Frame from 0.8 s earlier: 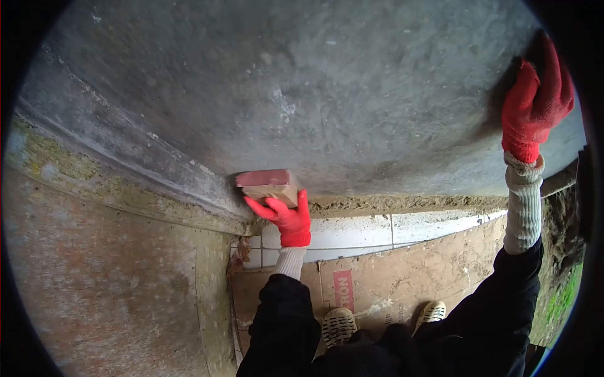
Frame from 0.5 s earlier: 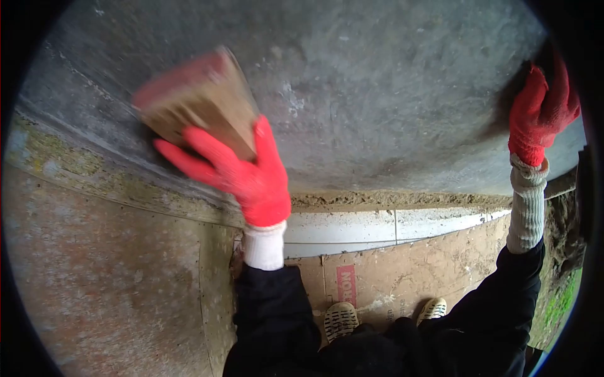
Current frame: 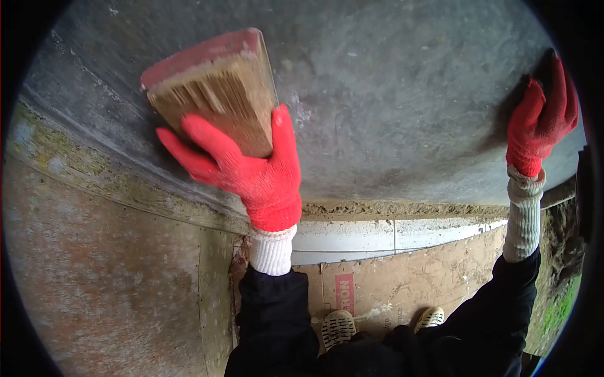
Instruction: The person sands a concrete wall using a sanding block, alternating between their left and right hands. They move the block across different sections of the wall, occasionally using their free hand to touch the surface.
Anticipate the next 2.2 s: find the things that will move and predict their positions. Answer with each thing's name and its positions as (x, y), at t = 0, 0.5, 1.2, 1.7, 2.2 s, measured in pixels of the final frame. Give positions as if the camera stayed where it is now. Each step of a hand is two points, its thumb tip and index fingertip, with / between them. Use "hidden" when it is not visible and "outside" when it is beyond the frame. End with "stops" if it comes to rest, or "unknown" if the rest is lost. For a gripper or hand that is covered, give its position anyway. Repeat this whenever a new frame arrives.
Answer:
wooden sanding block with red sandpaper: (217, 94) (214, 101) (270, 103) (518, 28) hidden
left hand: (282, 119)/(187, 116) (283, 130)/(194, 129) (330, 128)/(260, 117) (543, 107)/(519, 25) unknown

